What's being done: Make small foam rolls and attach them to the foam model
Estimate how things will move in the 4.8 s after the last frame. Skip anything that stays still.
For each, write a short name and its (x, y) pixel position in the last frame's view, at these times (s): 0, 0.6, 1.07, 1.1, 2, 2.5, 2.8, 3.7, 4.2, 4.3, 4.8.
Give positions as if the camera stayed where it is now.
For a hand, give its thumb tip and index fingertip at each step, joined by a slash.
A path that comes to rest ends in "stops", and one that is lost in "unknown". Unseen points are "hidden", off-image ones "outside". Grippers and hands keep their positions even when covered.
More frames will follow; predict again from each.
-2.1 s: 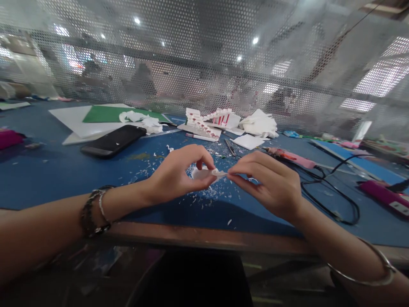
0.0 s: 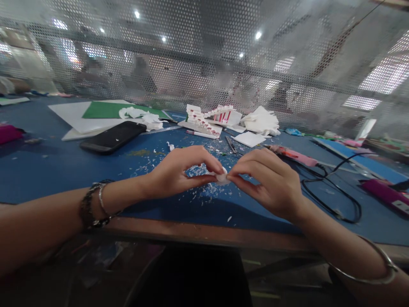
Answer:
white foam strip: (221, 177) (221, 164) (220, 167) (220, 167) (217, 171) (213, 170) (212, 171) (214, 174) (213, 172) stops
left hand: (216, 179)/(220, 178) (216, 168)/(216, 166) (219, 172)/(221, 174) (219, 172)/(221, 174) (217, 173)/(217, 172) (218, 175)/(217, 177) (218, 175)/(218, 170) (221, 179)/(215, 176) (221, 179)/(217, 178) (219, 176)/(213, 178) (219, 176)/(221, 168)
right hand: (230, 176)/(232, 179) (237, 171)/(235, 173) (230, 175)/(227, 172) (230, 175)/(227, 172) (224, 177)/(222, 175) (223, 177)/(225, 175) (224, 175)/(223, 175) (220, 179)/(222, 176) (222, 180)/(220, 170) (221, 181)/(220, 166) (224, 176)/(223, 175)

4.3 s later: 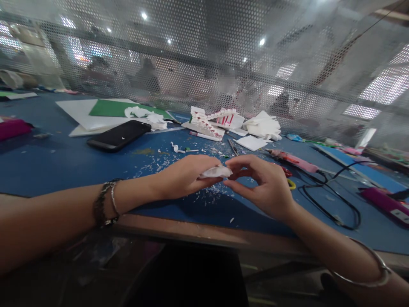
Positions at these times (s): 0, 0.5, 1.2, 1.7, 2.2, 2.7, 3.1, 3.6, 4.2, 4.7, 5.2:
white foam strip: (217, 172) (217, 172) (215, 169) (215, 169) (220, 170) (214, 164) (213, 158) (207, 152) (201, 134) (211, 147) (211, 150)
scissors with red and yellow handles: (286, 175) (286, 175) (286, 175) (286, 175) (286, 175) (286, 175) (266, 171) (264, 169) (246, 163) (241, 175) (240, 177)
left hand: (223, 177)/(217, 180) (223, 177)/(225, 170) (222, 172)/(223, 165) (221, 172)/(218, 170) (220, 172)/(216, 169) (214, 162)/(209, 163) (211, 153)/(209, 159) (211, 154)/(209, 164) (203, 138)/(204, 147) (211, 152)/(206, 161) (209, 154)/(206, 164)
right hand: (225, 182)/(225, 168) (229, 178)/(227, 176) (229, 177)/(230, 173) (229, 179)/(230, 175) (228, 180)/(235, 173) (272, 152)/(274, 159) (268, 173)/(269, 181) (269, 174)/(264, 172) (227, 169)/(238, 166) (218, 181)/(232, 175) (217, 176)/(234, 183)

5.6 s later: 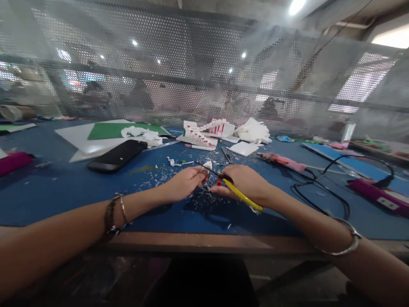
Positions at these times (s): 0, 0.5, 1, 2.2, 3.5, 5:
white foam strip: (207, 166) (205, 166) (197, 175) hidden hidden hidden
small white foam roll: hidden hidden (202, 151) (202, 151) hidden (212, 164)
scissors with red and yellow handles: (231, 185) (230, 183) (236, 177) (241, 185) stops
left hand: (207, 172)/(202, 183) (206, 171)/(202, 180) (200, 176)/(194, 187) (196, 141)/(195, 139) (204, 150)/(204, 147) (213, 167)/(211, 163)
right hand: (208, 190)/(224, 186) (206, 182)/(227, 189) (222, 178)/(238, 187) (135, 242)/(136, 244) (185, 202)/(179, 212) (214, 162)/(214, 165)

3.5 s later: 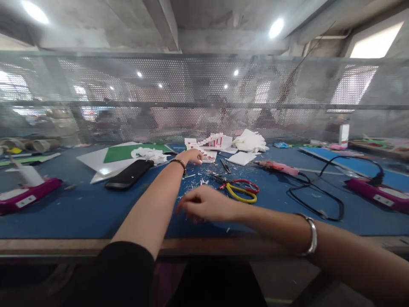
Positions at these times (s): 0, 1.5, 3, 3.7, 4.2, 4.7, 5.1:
left hand: (204, 162)/(203, 160) (209, 177)/(208, 174) (212, 178)/(211, 176) (213, 181)/(213, 174) (212, 180)/(213, 176) (215, 183)/(207, 180) (210, 185)/(213, 181)
right hand: (187, 208)/(182, 217) (210, 172)/(210, 175) (209, 173)/(210, 170) (208, 176)/(210, 171) (214, 163)/(213, 165) (207, 180)/(207, 167) (208, 183)/(208, 170)

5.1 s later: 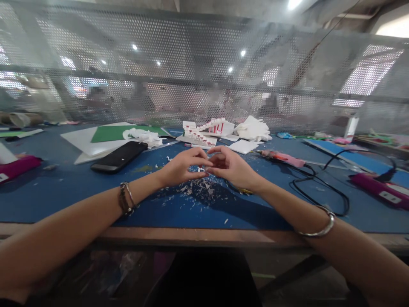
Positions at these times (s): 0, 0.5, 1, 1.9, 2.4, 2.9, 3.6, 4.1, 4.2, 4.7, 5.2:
small white foam roll: hidden (193, 144) (177, 140) (202, 158) stops
white marker pen: hidden hidden hidden (242, 141) (236, 154) stops
left hand: (210, 173)/(213, 168) (194, 147)/(195, 146) (180, 142)/(180, 140) (205, 163)/(205, 160) stops
right hand: (208, 171)/(208, 157) (213, 156)/(209, 145) (190, 147)/(190, 144) (242, 137)/(233, 143) (229, 148)/(222, 155) (229, 148)/(221, 155) (229, 147)/(221, 155) (230, 148)/(223, 155) (230, 147)/(222, 155) (229, 148)/(223, 156) (228, 150)/(221, 158)

